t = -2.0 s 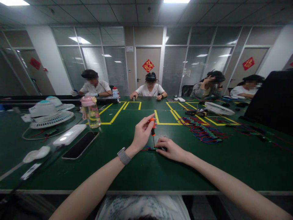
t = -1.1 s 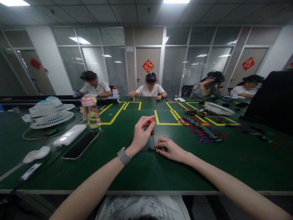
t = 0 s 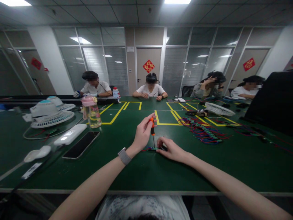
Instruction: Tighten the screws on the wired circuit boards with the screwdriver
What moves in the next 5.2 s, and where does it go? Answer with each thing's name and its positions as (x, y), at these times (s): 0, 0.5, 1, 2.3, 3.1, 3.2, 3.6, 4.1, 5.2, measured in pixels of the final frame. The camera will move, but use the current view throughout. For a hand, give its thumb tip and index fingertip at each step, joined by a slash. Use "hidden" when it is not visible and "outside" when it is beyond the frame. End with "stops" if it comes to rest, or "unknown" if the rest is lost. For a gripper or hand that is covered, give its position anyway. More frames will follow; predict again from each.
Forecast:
orange and black screwdriver: (152, 131) (152, 132) (152, 131) (154, 144) (143, 125) (144, 125) (145, 127) (146, 128) (147, 129)
small circuit board with red and blue wires: (153, 149) (153, 149) (153, 149) (155, 148) (154, 149) (154, 149) (170, 158) (218, 154) (217, 156)
left hand: (153, 122)/(156, 114) (152, 121)/(154, 116) (153, 121)/(153, 114) (153, 151)/(153, 148) (152, 124)/(153, 125) (152, 123)/(153, 125) (153, 125)/(154, 127) (155, 127)/(156, 130) (157, 129)/(157, 131)
right hand: (158, 151)/(158, 148) (157, 150)/(155, 152) (157, 150)/(155, 152) (159, 148)/(156, 151) (157, 146)/(158, 148) (157, 146)/(158, 148) (175, 156)/(176, 159) (222, 158)/(223, 156) (223, 160)/(223, 159)

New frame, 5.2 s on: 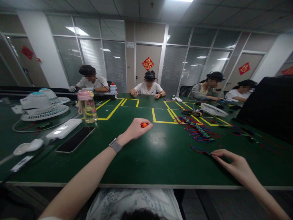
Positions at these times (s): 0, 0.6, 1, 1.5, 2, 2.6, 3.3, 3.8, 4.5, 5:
small circuit board with red and blue wires: (208, 153) (208, 154) (208, 154) (214, 151) (212, 142) (211, 141) (210, 140) hidden hidden hidden
right hand: (213, 157)/(213, 156) (213, 157)/(214, 157) (212, 156)/(211, 158) (216, 155)/(215, 154) (217, 152)/(214, 143) (215, 152)/(213, 142) (205, 126)/(203, 122) (181, 117)/(181, 116) (180, 119)/(182, 118) (179, 118)/(179, 118)

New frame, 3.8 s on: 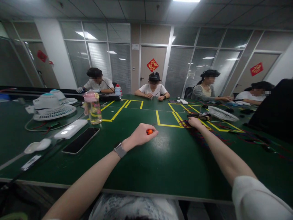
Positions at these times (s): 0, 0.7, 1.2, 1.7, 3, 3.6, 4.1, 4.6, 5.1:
small circuit board with red and blue wires: hidden hidden hidden hidden (179, 118) (179, 117) (175, 118) (174, 118) (171, 117)
right hand: (187, 120)/(187, 120) (186, 123)/(187, 121) (184, 121)/(185, 121) (179, 121)/(181, 120) (180, 116)/(181, 117) (179, 115)/(180, 116) (175, 117)/(177, 119) (173, 117)/(175, 117) (171, 117)/(171, 118)

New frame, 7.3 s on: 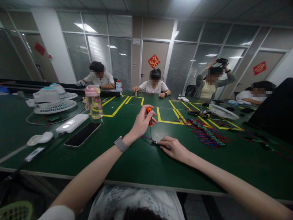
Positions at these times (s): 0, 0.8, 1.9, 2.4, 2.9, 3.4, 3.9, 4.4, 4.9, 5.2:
orange and black screwdriver: (151, 123) (156, 127) (159, 127) (161, 131) stops
left hand: (153, 112)/(153, 109) (160, 119)/(158, 116) (157, 118)/(160, 114) (108, 133)/(104, 124) (109, 134)/(104, 128) (114, 136)/(108, 128) (114, 136)/(107, 127) (114, 136)/(106, 127) (112, 138)/(108, 129) (112, 138)/(109, 130)
right hand: (161, 146)/(155, 144) (159, 148)/(156, 146) (157, 131)/(156, 133) (159, 135)/(157, 136) stops

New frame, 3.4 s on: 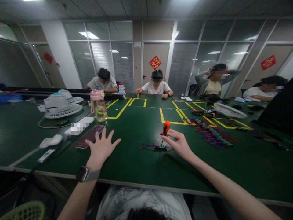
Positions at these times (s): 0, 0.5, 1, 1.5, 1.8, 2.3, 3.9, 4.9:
left hand: (119, 138)/(113, 130) (119, 137)/(111, 128) (119, 138)/(111, 129) (117, 139)/(113, 131) (117, 140)/(114, 132) (117, 140)/(114, 132) (101, 131)/(99, 122) (111, 126)/(109, 117)

